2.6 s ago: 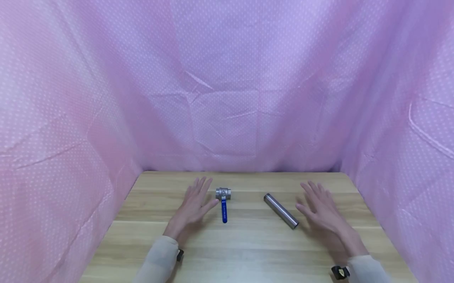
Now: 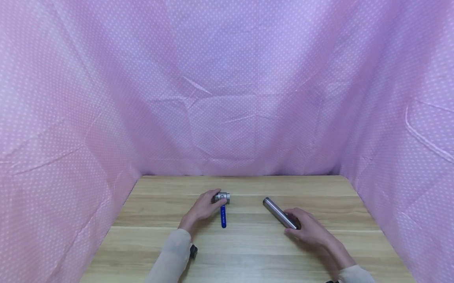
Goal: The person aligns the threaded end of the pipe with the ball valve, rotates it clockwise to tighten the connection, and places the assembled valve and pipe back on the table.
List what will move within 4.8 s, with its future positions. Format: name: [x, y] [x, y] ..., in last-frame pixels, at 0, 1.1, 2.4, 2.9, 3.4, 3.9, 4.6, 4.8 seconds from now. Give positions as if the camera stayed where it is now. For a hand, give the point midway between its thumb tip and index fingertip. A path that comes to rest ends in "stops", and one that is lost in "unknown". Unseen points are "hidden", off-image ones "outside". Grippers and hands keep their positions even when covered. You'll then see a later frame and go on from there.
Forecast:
threaded steel pipe: [279, 215] [280, 213] [281, 209] [281, 208] [282, 197] [283, 190] [284, 192] [284, 193]
right hand: [284, 224] [286, 224] [289, 218] [289, 215] [290, 205] [295, 199] [299, 199] [300, 200]

